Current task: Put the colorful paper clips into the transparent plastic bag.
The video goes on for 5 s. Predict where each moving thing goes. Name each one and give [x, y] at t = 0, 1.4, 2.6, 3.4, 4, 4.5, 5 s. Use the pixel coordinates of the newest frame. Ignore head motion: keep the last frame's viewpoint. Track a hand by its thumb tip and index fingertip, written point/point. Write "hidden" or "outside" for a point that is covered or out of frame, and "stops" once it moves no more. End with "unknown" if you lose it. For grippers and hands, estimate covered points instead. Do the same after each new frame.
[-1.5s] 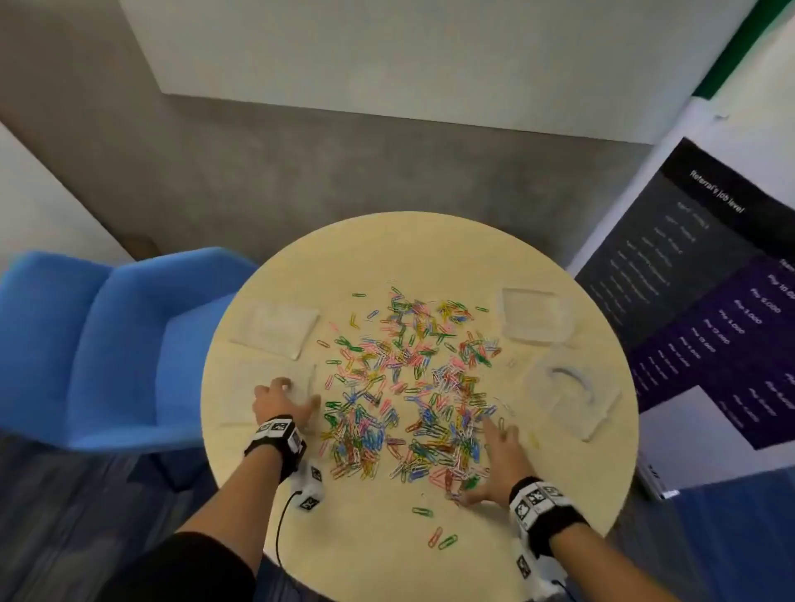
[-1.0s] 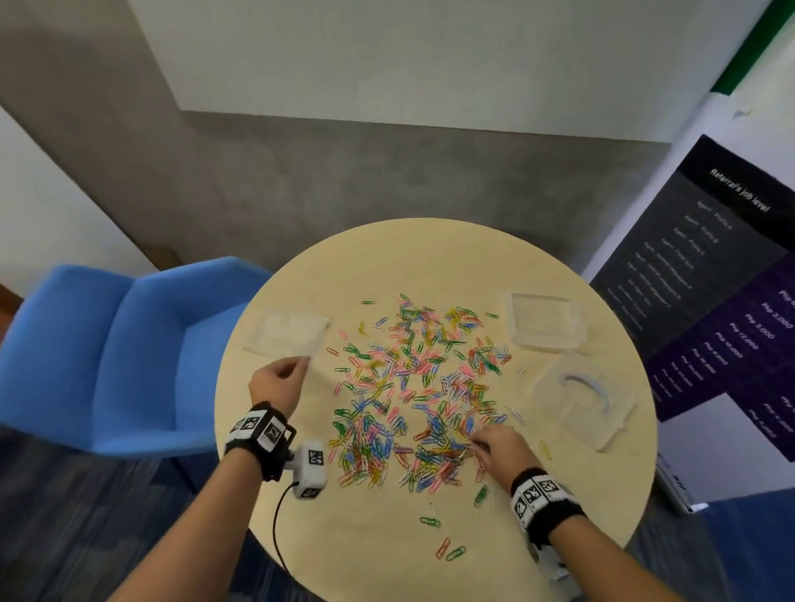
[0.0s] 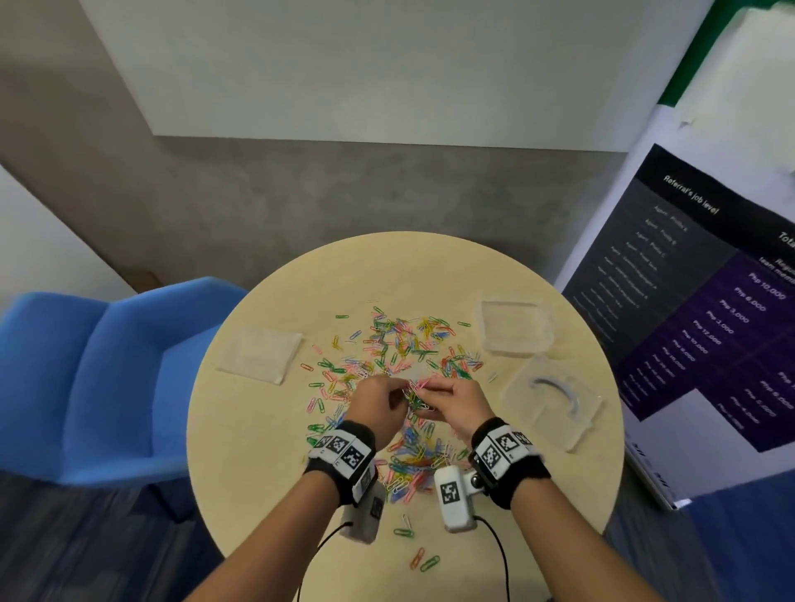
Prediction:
transparent plastic bag: [410, 382] [395, 402] [400, 411] [408, 423] [378, 379] [395, 404] [399, 421]
pile of colorful paper clips: [397, 379] [397, 379] [397, 379] [397, 379] [398, 401] [378, 392] [378, 392]
left hand: [400, 393]/[408, 380] [386, 386]/[387, 373] [392, 392]/[394, 384] [414, 394]/[417, 387] [366, 379]/[373, 369] [387, 382]/[390, 380] [397, 386]/[399, 381]
right hand: [418, 391]/[417, 384] [443, 380]/[426, 376] [454, 403]/[449, 403] [418, 395]/[418, 382] [431, 441]/[434, 417] [446, 402]/[449, 396] [413, 383]/[411, 380]

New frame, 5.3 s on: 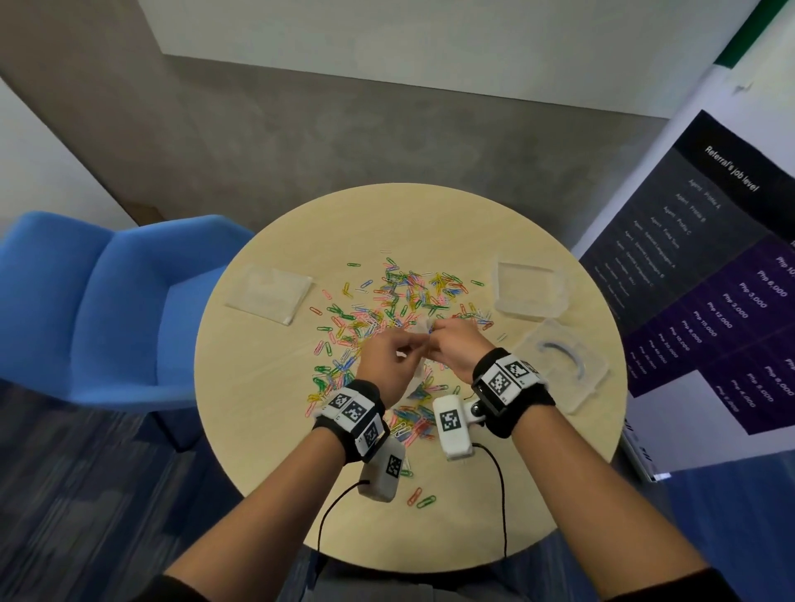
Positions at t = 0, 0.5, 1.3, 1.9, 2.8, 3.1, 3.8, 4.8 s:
transparent plastic bag: [412, 370] [415, 369] [419, 348] [389, 351] [405, 372] [399, 383] [342, 341] [353, 355]
pile of colorful paper clips: [395, 325] [395, 325] [421, 337] [408, 335] [405, 323] [405, 323] [400, 345] [403, 344]
left hand: [423, 342]/[428, 337] [414, 336]/[414, 340] [412, 325]/[414, 330] [383, 328]/[384, 333] [401, 343]/[402, 346] [408, 344]/[409, 346] [336, 328]/[335, 331] [348, 340]/[348, 344]
right hand: [429, 347]/[421, 347] [440, 347]/[422, 333] [448, 451]/[482, 391] [405, 412]/[420, 374] [426, 336]/[421, 328] [417, 359]/[408, 358] [405, 398]/[430, 363] [432, 387]/[434, 384]

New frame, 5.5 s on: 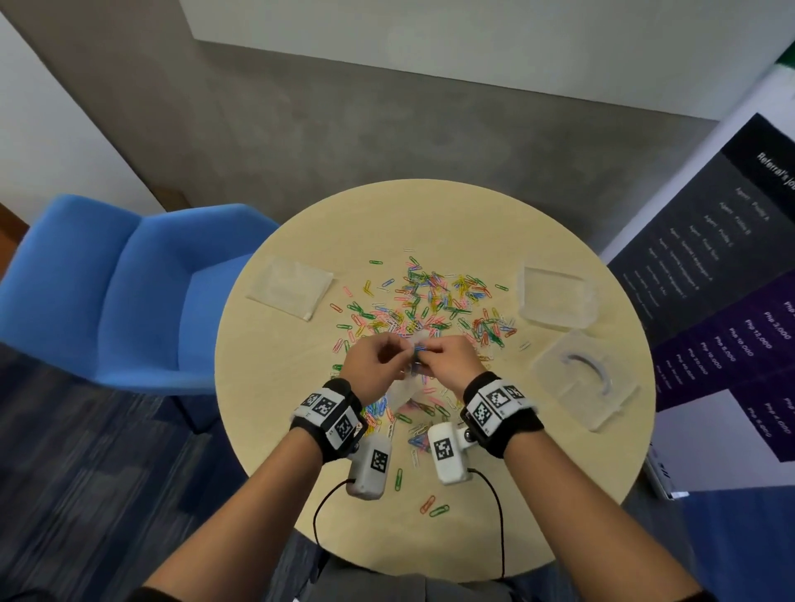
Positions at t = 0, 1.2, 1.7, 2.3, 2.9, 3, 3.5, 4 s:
transparent plastic bag: [405, 380] [314, 352] [358, 358] [399, 371] [383, 385] [370, 366] [316, 352] [344, 357]
pile of colorful paper clips: [425, 325] [414, 339] [424, 345] [430, 331] stops
left hand: [411, 349]/[409, 353] [302, 337]/[305, 330] [351, 342]/[353, 337] [396, 353]/[396, 353] [379, 353]/[383, 345] [353, 347]/[359, 337] [298, 338]/[303, 322] [331, 341]/[336, 328]
right hand: [419, 357]/[408, 357] [351, 420]/[342, 399] [420, 374]/[417, 370] [416, 346]/[407, 346] [394, 345]/[387, 344] [399, 344]/[389, 342] [349, 436]/[339, 399] [412, 428]/[396, 416]

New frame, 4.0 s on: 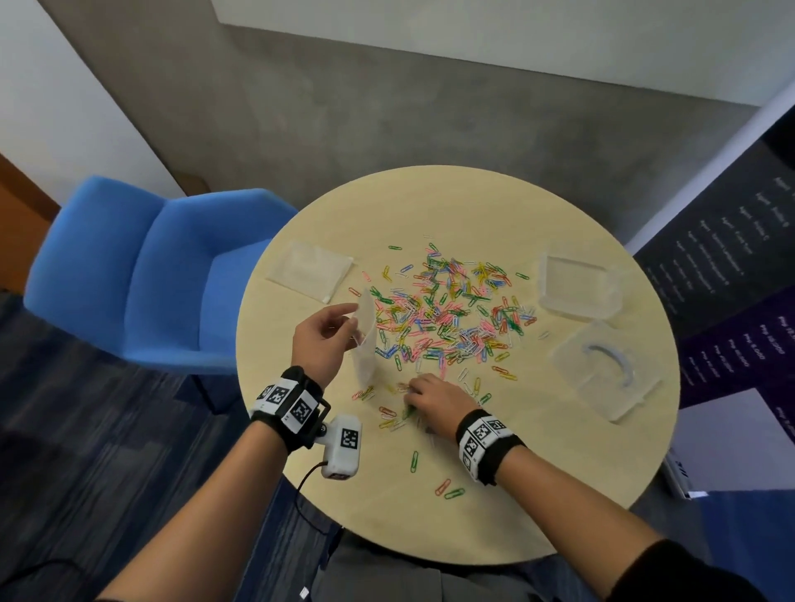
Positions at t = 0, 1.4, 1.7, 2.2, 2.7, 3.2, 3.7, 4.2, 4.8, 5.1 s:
transparent plastic bag: [364, 338] [413, 350] [409, 337] [376, 327] [399, 332] [412, 337] [409, 335] [404, 338] [410, 347] [418, 352]
pile of colorful paper clips: [447, 320] [454, 289] [454, 289] [451, 315] [454, 318] [455, 302] [455, 302] [460, 315] [463, 306] [463, 306]
left hand: [352, 321]/[357, 309] [419, 320]/[423, 309] [404, 315]/[403, 307] [371, 309]/[375, 302] [395, 317]/[398, 310] [416, 316]/[414, 321] [404, 315]/[404, 318] [399, 318]/[397, 321] [405, 330]/[405, 334] [419, 332]/[418, 337]
right hand: [429, 412]/[413, 399] [424, 322]/[417, 324] [424, 304]/[417, 295] [373, 436]/[359, 392] [435, 405]/[431, 401] [434, 312]/[431, 307] [439, 306]/[435, 299] [425, 422]/[440, 380] [472, 378]/[475, 372] [470, 322]/[467, 315]

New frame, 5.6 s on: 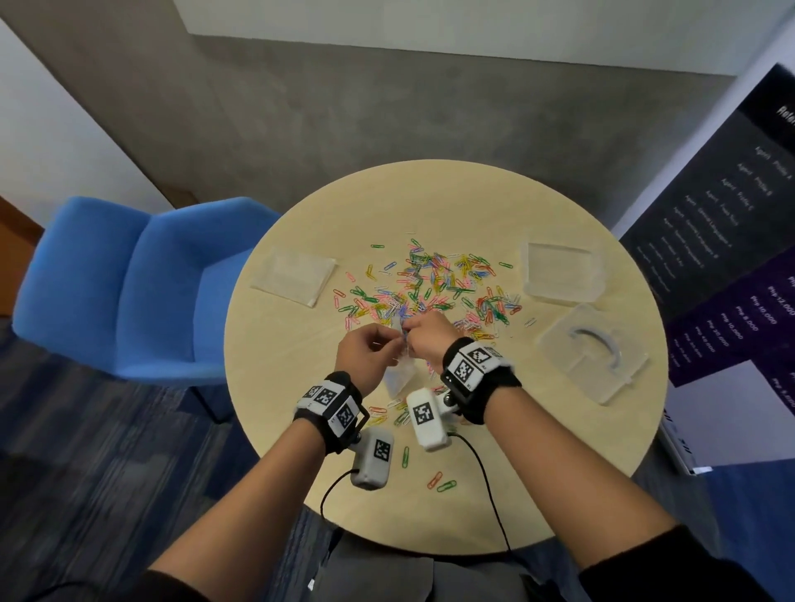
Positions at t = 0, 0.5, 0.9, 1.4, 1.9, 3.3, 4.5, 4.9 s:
transparent plastic bag: [399, 365] [387, 354] [361, 346] [360, 344] [383, 343] [382, 350] [384, 355] [391, 356]
pile of colorful paper clips: [432, 298] [432, 298] [432, 314] [428, 314] [433, 308] [430, 311] [432, 312] [436, 312]
left hand: [399, 339]/[398, 341] [375, 335]/[376, 335] [350, 326]/[352, 326] [347, 324]/[351, 323] [375, 328]/[377, 329] [369, 332]/[369, 335] [374, 338]/[374, 342] [385, 341]/[385, 345]
right hand: [410, 339]/[399, 345] [398, 328]/[391, 327] [375, 477]/[358, 434] [433, 401]/[439, 383] [446, 407]/[436, 396] [436, 450]/[453, 388] [464, 422]/[452, 408] [459, 444]/[467, 397]

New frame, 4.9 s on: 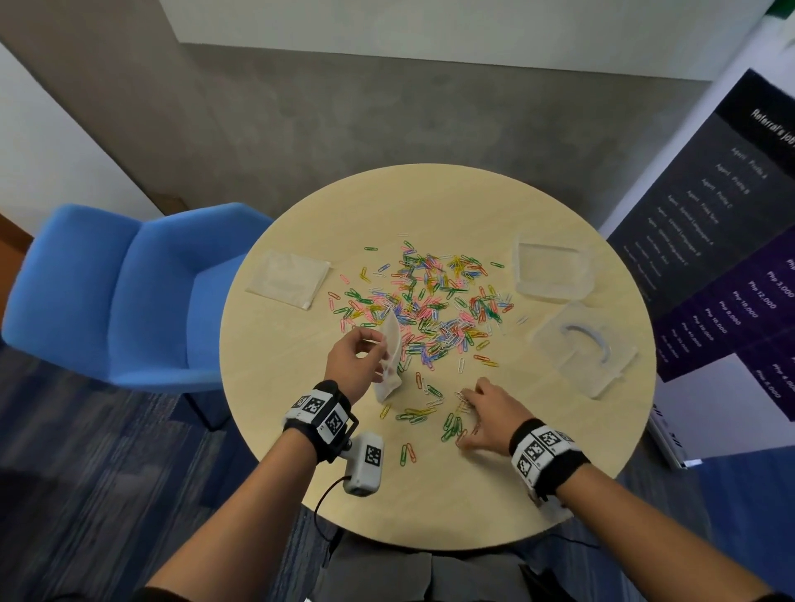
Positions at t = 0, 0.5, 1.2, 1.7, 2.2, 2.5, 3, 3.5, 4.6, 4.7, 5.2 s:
transparent plastic bag: [388, 355] [390, 358] [393, 365] [381, 354] [369, 340] [365, 335] [365, 329] [365, 328] [408, 334] [410, 333] [400, 344]
pile of colorful paper clips: [431, 310] [429, 310] [423, 296] [423, 296] [428, 307] [425, 309] [423, 307] [425, 307] [420, 291] stops
left hand: [382, 340]/[382, 344] [381, 346]/[381, 348] [391, 343]/[390, 344] [366, 334]/[367, 334] [348, 332]/[349, 332] [347, 329]/[348, 327] [350, 319]/[352, 318] [351, 318]/[353, 317] [402, 325]/[404, 326] [407, 321]/[410, 322] [400, 318]/[402, 314]
right hand: [456, 440]/[463, 394] [422, 403]/[427, 381] [411, 328]/[403, 325] [401, 330]/[390, 328] [404, 408]/[386, 380] [433, 424]/[420, 420] [443, 419]/[440, 411] [433, 374]/[450, 342] [445, 314]/[439, 306] [428, 317]/[422, 311] [408, 318]/[405, 309]

